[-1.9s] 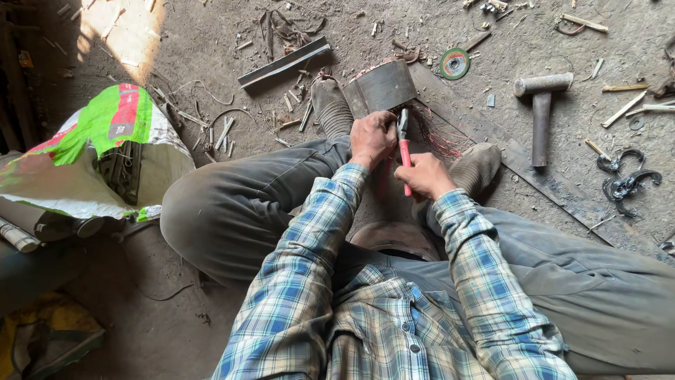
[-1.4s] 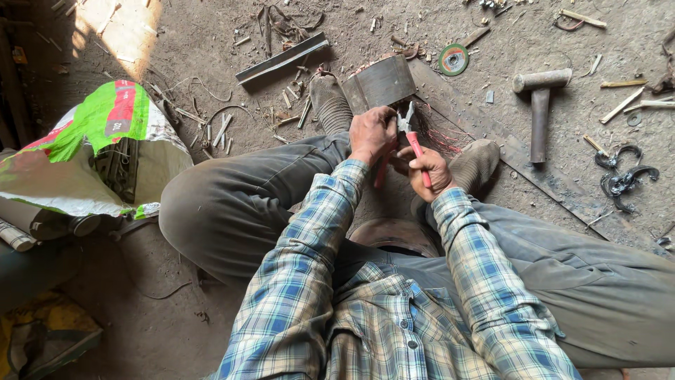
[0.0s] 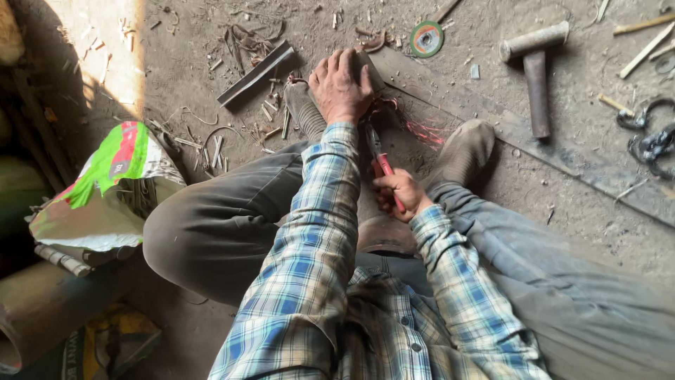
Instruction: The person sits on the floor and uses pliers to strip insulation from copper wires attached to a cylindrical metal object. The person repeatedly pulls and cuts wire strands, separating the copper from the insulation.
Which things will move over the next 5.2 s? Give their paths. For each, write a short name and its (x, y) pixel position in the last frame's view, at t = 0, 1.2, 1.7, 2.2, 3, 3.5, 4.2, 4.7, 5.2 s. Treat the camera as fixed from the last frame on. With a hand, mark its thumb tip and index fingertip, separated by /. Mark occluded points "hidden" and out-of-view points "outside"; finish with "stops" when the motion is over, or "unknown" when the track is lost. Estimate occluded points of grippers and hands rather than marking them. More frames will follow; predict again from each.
red-handled pliers: (382, 164) (397, 186) (388, 154) (391, 147) (394, 138) (390, 138) (385, 143) (392, 178) (388, 180)
cylindrical metal stator with copper wires: (355, 76) (343, 88) (343, 88) (343, 88) (343, 88) (343, 88) (350, 75) stops
left hand: (366, 67)/(348, 45) (374, 159)/(371, 154) (354, 177)/(352, 178) (357, 138)/(350, 111) (363, 137)/(353, 119) (370, 139)/(352, 116) (364, 66)/(348, 43) (361, 46)/(337, 29) (360, 84)/(346, 58)
right hand: (377, 180)/(376, 173) (400, 199)/(400, 202) (389, 172)/(390, 167) (395, 167)/(393, 143) (397, 160)/(395, 142) (393, 159)/(391, 137) (390, 163)/(395, 153) (393, 196)/(392, 186) (392, 203)/(400, 192)

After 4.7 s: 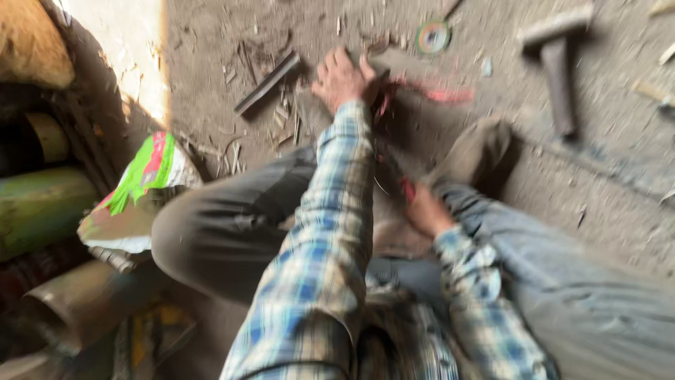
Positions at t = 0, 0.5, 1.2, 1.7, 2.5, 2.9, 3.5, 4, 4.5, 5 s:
red-handled pliers: (404, 183) (400, 185) (454, 166) (417, 130) (412, 182) (405, 187) (439, 160) (420, 150) (403, 152) (399, 144)
left hand: (364, 53)/(340, 37) (363, 91)/(347, 67) (394, 177)/(395, 173) (370, 129)/(369, 112) (369, 62)/(338, 57) (380, 115)/(369, 97) (386, 163)/(403, 159) (382, 86)/(339, 54) (356, 87)/(345, 61) (357, 85)/(348, 61)
right hand: (405, 201)/(405, 191) (404, 209)/(412, 197) (447, 190)/(447, 184) (425, 154)/(423, 142) (420, 197)/(426, 184) (407, 209)/(419, 193) (441, 186)/(446, 176) (423, 173)/(423, 147) (408, 178)/(414, 148) (404, 169)/(413, 135)

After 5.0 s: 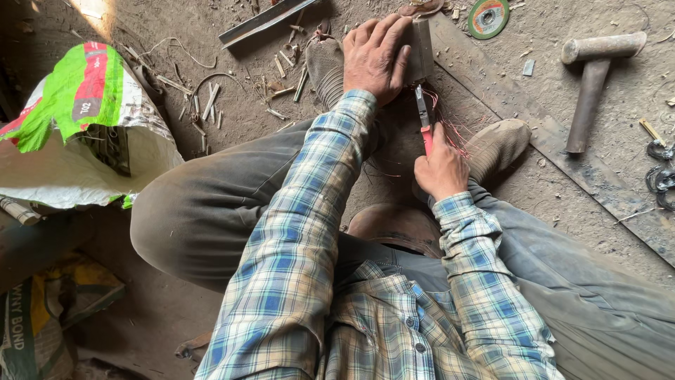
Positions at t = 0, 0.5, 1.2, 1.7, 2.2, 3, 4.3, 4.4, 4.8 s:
red-handled pliers: (426, 129) (420, 134) (416, 139) (418, 150) (421, 143) (425, 138) (404, 190) (419, 193) (503, 164)
left hand: (404, 50)/(403, 16) (419, 41)/(408, 12) (428, 44)/(416, 14) (405, 34)/(395, 12) (402, 38)/(391, 24) (413, 44)/(397, 16) (415, 20)/(384, 2) (420, 31)/(395, 9) (394, 66)/(387, 53)
right hand: (426, 157)/(442, 122) (418, 164)/(428, 146) (408, 164)/(413, 157) (414, 181)/(424, 150) (417, 174)/(435, 138) (420, 167)/(441, 131) (406, 213)/(404, 198) (422, 220)/(420, 211) (474, 193)/(480, 163)

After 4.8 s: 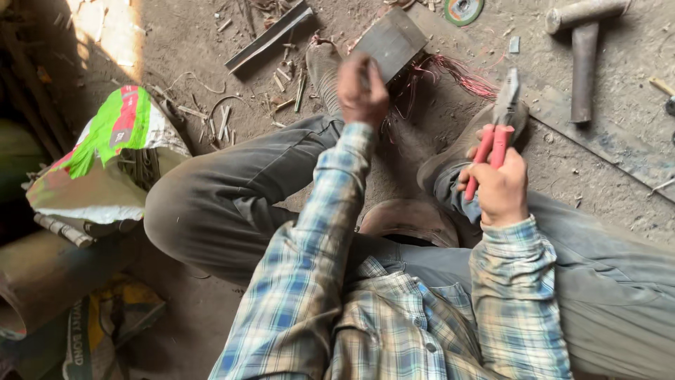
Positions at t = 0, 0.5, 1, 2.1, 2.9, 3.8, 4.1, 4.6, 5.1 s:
red-handled pliers: (498, 132) (452, 133) (447, 114) (435, 116) (430, 115) (415, 121) stops
left hand: (376, 55)/(368, 45) (411, 102)/(410, 92) (422, 127)/(429, 114) (400, 90)/(399, 53) (382, 96)/(390, 33) (388, 98)/(373, 42) (381, 93)/(373, 41) (386, 97)/(375, 44) (382, 87)/(379, 44)
right hand: (472, 165)/(475, 135) (445, 162)/(447, 150) (445, 147)/(444, 125) (443, 146)/(449, 107) (439, 141)/(448, 101) (423, 149)/(432, 115) stops

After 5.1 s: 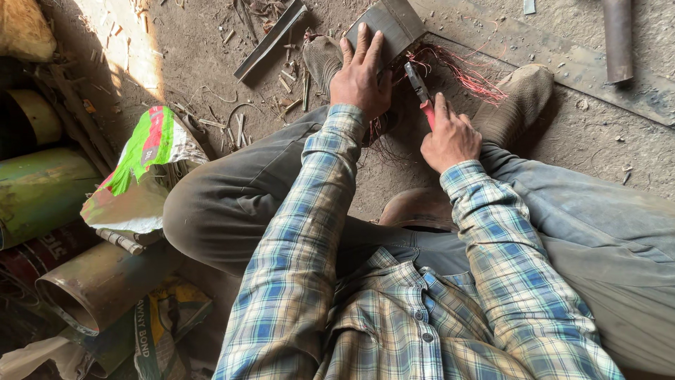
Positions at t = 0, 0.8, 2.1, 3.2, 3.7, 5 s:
red-handled pliers: (425, 102) (417, 154) (436, 99) (443, 129) (437, 167) (441, 93)
cylindrical metal stator with copper wires: (384, 32) (386, 17) (382, 39) (382, 39) (382, 39) (394, 32)
left hand: (387, 72)/(378, 28) (411, 14)/outside (422, 97)/(421, 82) (404, 87)/(405, 78) (416, 106)/(410, 90) (399, 39)/(377, 6)
right hand: (435, 134)/(445, 92) (424, 181)/(430, 165) (444, 130)/(455, 97) (448, 157)/(454, 143) (447, 190)/(449, 179) (456, 111)/(464, 74)

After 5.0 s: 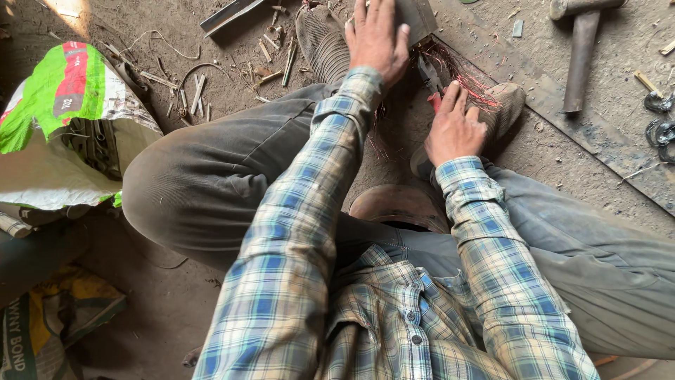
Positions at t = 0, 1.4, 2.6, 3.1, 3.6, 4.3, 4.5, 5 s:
red-handled pliers: (435, 93) (428, 140) (439, 128) (423, 101) (424, 98) (419, 130) (399, 145) (413, 157)
left hand: (404, 29)/outside (408, 44)/outside (379, 146)/(373, 139) (380, 64)/(387, 48) (386, 39)/(395, 4) (425, 40)/outside (418, 40)/outside (416, 110)/(427, 101)
right hand: (445, 113)/(460, 79) (428, 154)/(441, 134) (439, 154)/(443, 148) (424, 133)/(440, 100) (421, 105)/(455, 84) (419, 141)/(435, 133) (403, 165)/(409, 160) (408, 174)/(414, 165)

